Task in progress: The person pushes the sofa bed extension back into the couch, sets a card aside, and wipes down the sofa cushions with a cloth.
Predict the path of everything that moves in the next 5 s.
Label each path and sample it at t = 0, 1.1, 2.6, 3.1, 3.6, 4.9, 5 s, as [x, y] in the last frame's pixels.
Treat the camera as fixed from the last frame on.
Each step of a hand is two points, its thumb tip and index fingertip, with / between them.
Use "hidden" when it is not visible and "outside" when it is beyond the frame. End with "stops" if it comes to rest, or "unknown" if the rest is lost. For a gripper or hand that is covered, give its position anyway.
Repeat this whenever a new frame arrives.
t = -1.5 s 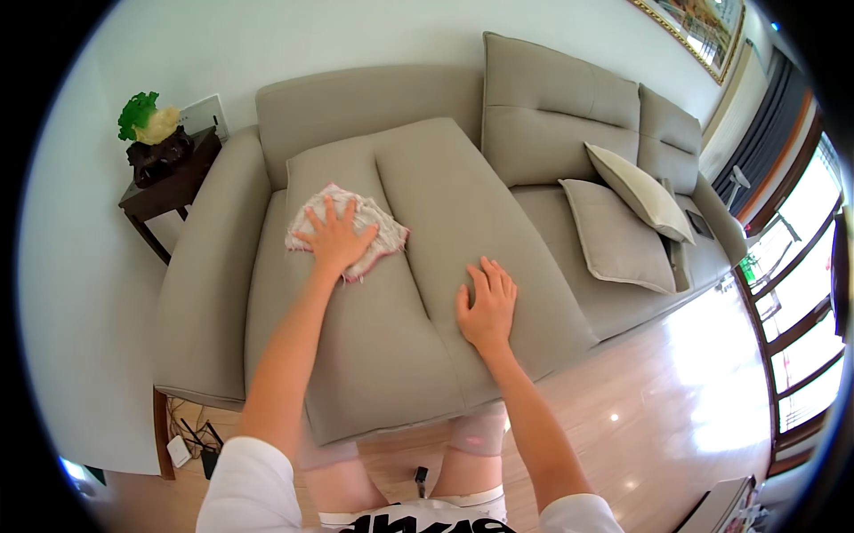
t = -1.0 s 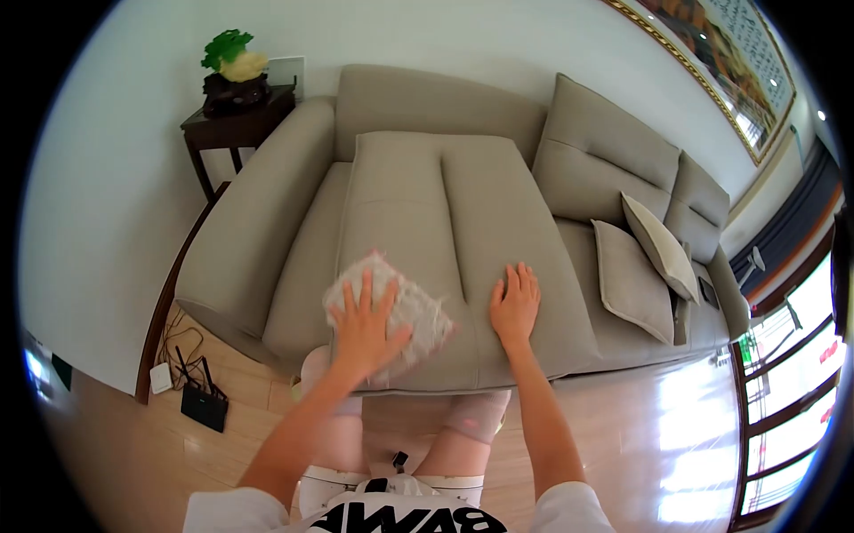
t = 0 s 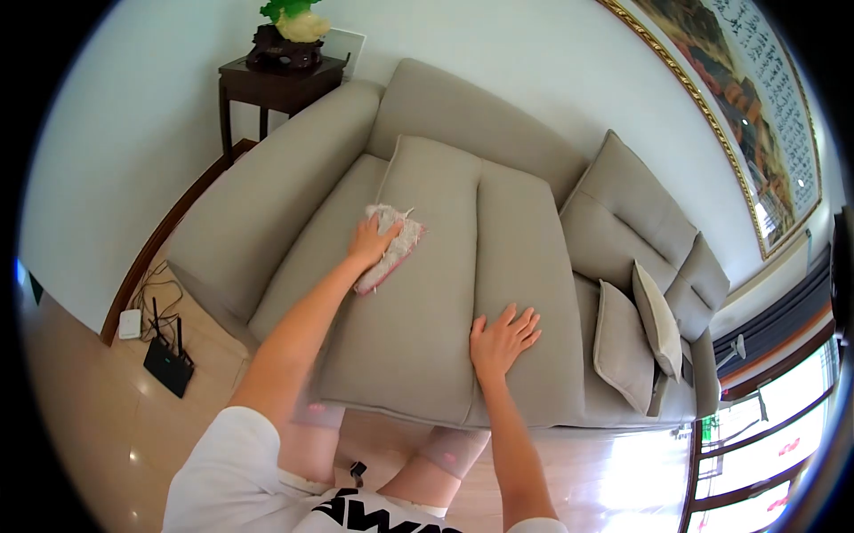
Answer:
white cloth with pink trim: [390, 247] [410, 217] [423, 225] [434, 308] [464, 229] [369, 379] [372, 375]
left hand: [401, 227]/[377, 212] [436, 215]/[420, 188] [452, 237]/[440, 208] [465, 330]/[471, 292] [484, 251]/[483, 232] [399, 385]/[379, 352] [404, 390]/[389, 356]
right hand: [488, 319]/[517, 306] [486, 317]/[515, 301] [489, 319]/[513, 304] [508, 329]/[520, 311] [526, 331]/[531, 319] stops

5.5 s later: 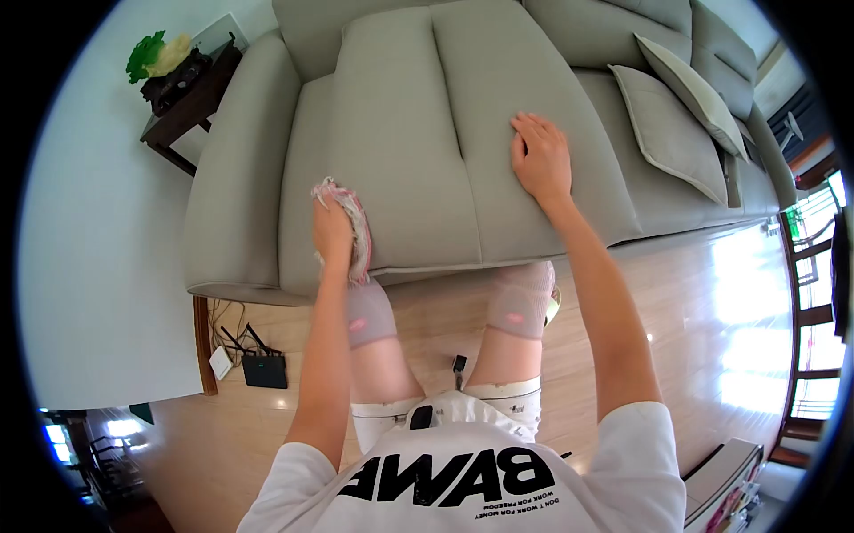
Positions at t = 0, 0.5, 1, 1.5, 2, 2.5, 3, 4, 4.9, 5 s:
white cloth with pink trim: [347, 229] [506, 220] [346, 228] [479, 208] [369, 226] [363, 226] [577, 209] [614, 176] [515, 275] [523, 228]
large grey sofa back cushion: [464, 133] [464, 133] [464, 133] [464, 133] [464, 133] [464, 133] [464, 133] [464, 133] [423, 157] [424, 157]
left hand: [334, 194]/[324, 186] [534, 259]/[554, 220] [368, 270]/[376, 225] [513, 260]/[532, 205] [398, 269]/[404, 213] [287, 241]/[273, 214] [461, 170]/[458, 142] [454, 177]/[456, 149] [374, 195]/[371, 179] [375, 196]/[371, 180]
right hand: [521, 136]/[516, 124] [531, 135]/[525, 124] [527, 137]/[521, 127] [532, 140]/[527, 129] [537, 140]/[526, 129] [339, 289]/[315, 236] [538, 259]/[541, 201] [607, 148]/[614, 159] [494, 250]/[549, 227] [501, 192]/[562, 181]

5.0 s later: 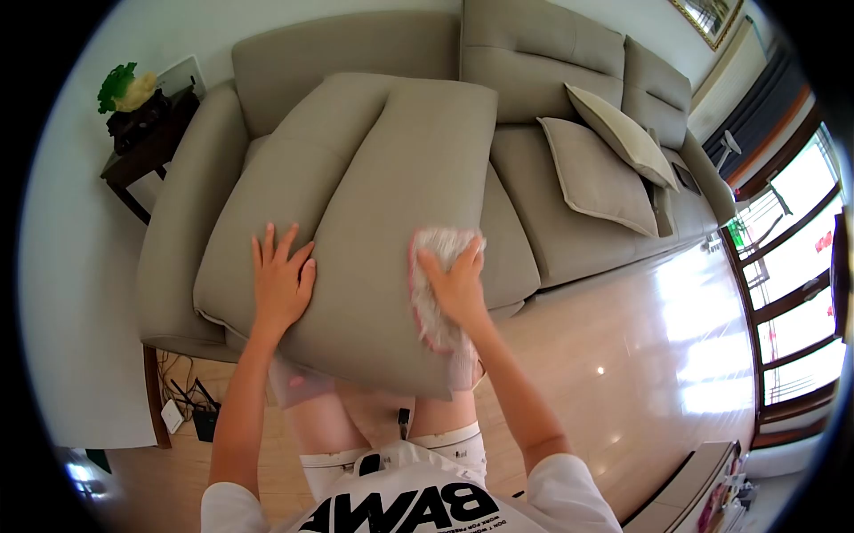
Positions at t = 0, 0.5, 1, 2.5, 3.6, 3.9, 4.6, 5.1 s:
white cloth with pink trim: [444, 286] [466, 151] [499, 219] [469, 251] [369, 221] [439, 195] [476, 359] [370, 266]
large grey sofa back cushion: [358, 220] [351, 211] [359, 228] [381, 247] [379, 244] [379, 244] [389, 246] [380, 251]
left hand: [309, 262]/[306, 246] [324, 251]/[322, 235] [297, 265]/[303, 257] [304, 234]/[296, 239] [308, 233]/[302, 232] [308, 227]/[299, 232] [296, 223]/[289, 221] [314, 250]/[324, 232]
right hand: [421, 256]/[481, 239] [452, 132]/[478, 154] [497, 196]/[504, 219] [465, 262]/[454, 229] [351, 226]/[367, 210] [432, 197]/[447, 192] [469, 390]/[474, 340] [325, 288]/[333, 242]

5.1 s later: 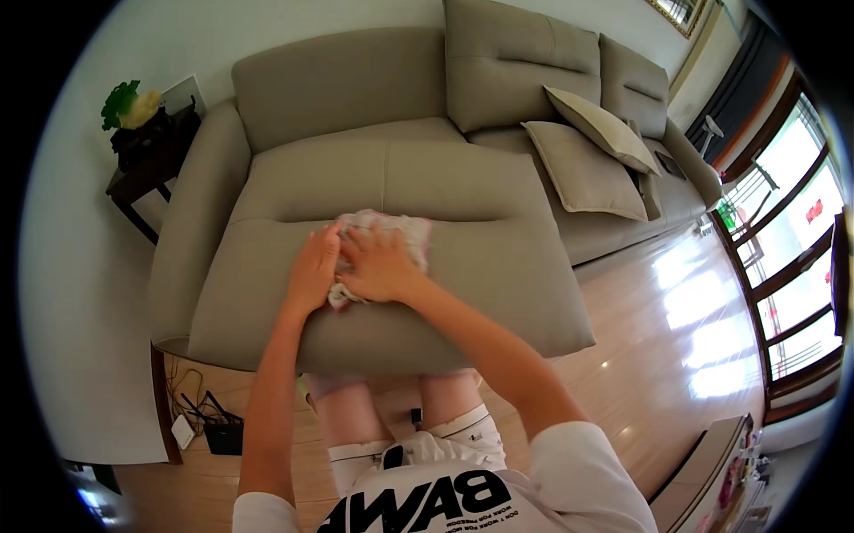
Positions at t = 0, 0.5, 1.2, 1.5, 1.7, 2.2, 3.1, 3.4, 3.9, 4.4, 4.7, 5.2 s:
white cloth with pink trim: [382, 253] [525, 250] [400, 240] [522, 268] [488, 312] [402, 323] [374, 332] [515, 331] [535, 310] [522, 214] [546, 326] [544, 243]
large grey sofa back cushion: [387, 247] [389, 249] [394, 250] [376, 256] [372, 258] [381, 262] [389, 260] [418, 260] [433, 247] [406, 232] [408, 239] [433, 237]
left hand: [332, 238]/[338, 225] [351, 254]/[343, 240] [334, 242]/[336, 231] [342, 249]/[342, 239] [344, 249]/[341, 241] [338, 243]/[341, 237] [334, 238]/[340, 233] [340, 238]/[343, 233] [444, 269]/[428, 240] [450, 266]/[435, 235] [445, 284]/[440, 249] [449, 275]/[444, 243]
right hand: [342, 275]/[346, 234] [511, 264]/[520, 231] [366, 245]/[380, 217] [497, 274]/[506, 240] [459, 350]/[466, 293] [373, 375]/[354, 321] [345, 346]/[325, 329] [486, 349]/[476, 342] [498, 330]/[506, 286] [512, 198]/[540, 188] [541, 315]/[566, 281] [539, 224]/[551, 225]

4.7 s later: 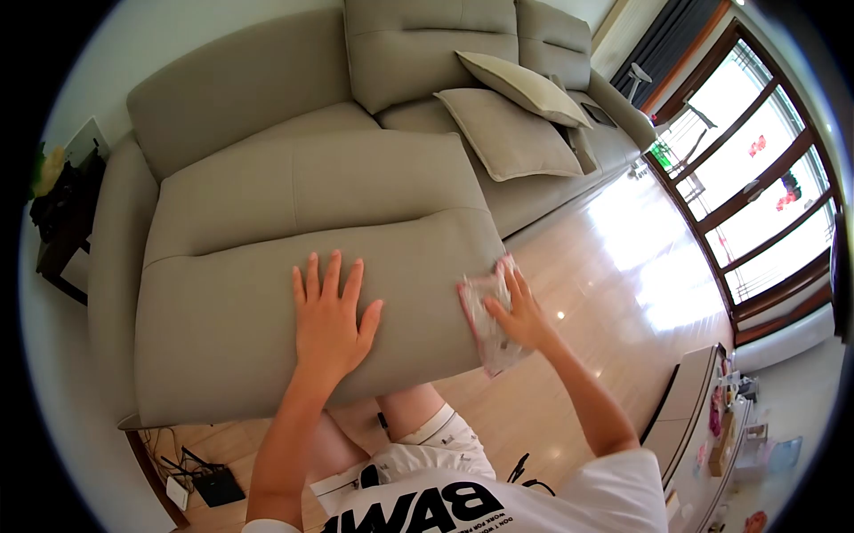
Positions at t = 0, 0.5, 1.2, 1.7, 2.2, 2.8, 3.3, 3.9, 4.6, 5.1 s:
white cloth with pink trim: [494, 316] [476, 220] [498, 371] [531, 331] [444, 276] [361, 234] [493, 260] [405, 414] [391, 288] [308, 177]
large grey sofa back cushion: [318, 260] [346, 251] [360, 289] [366, 269] [333, 256] [282, 263] [303, 272] [304, 284] [280, 286] [258, 268]
left hand: [371, 302]/[356, 263] [373, 291]/[360, 254] [350, 293]/[346, 260] [360, 286]/[353, 254] [356, 290]/[351, 258] [326, 288]/[321, 270] [318, 361]/[293, 325] [177, 259]/[179, 247] [274, 301]/[254, 271] [277, 293]/[259, 262]
right hand: [486, 305]/[508, 262] [467, 202]/[480, 198] [443, 388]/[489, 358] [502, 342]/[521, 313] [409, 264]/[410, 228] [318, 247]/[310, 216] [472, 228]/[485, 216] [400, 385]/[414, 382] [367, 322]/[353, 281] [276, 198]/[265, 171]

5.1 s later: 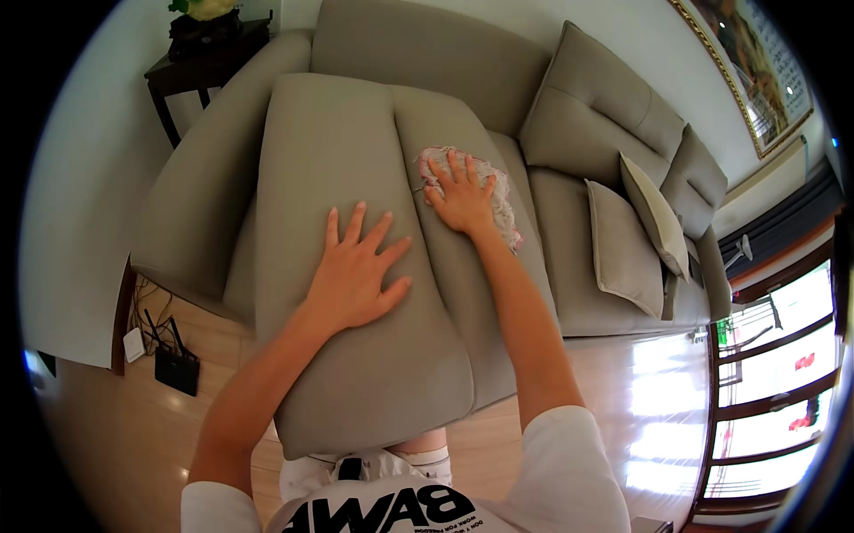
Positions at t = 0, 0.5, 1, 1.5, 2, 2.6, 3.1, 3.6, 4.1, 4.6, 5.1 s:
white cloth with pink trim: [470, 193] [490, 349] [464, 219] [494, 292] [491, 229] [498, 247] [526, 297] [516, 221] [470, 362] [458, 296] [474, 255]
large grey sofa back cushion: [400, 247] [395, 260] [389, 245] [389, 255] [400, 232] [402, 245] [428, 246] [423, 237] [363, 280] [370, 260] [371, 269]
left hand: [405, 280]/[404, 242] [394, 288]/[391, 250] [402, 278]/[397, 241] [402, 281]/[397, 245] [407, 277]/[404, 239] [404, 278]/[405, 246] [411, 276]/[411, 242] [408, 270]/[413, 238] [313, 274]/[321, 243] [366, 310]/[366, 271] [374, 304]/[374, 267]
right hand: [431, 191]/[435, 162] [472, 368]/[458, 340] [423, 221]/[419, 199] [460, 310]/[448, 286] [453, 234]/[466, 196] [457, 251]/[475, 215] [494, 285]/[517, 251] [515, 191]/[503, 191] [452, 349]/[478, 317] [413, 281]/[453, 243] [435, 241]/[460, 209]

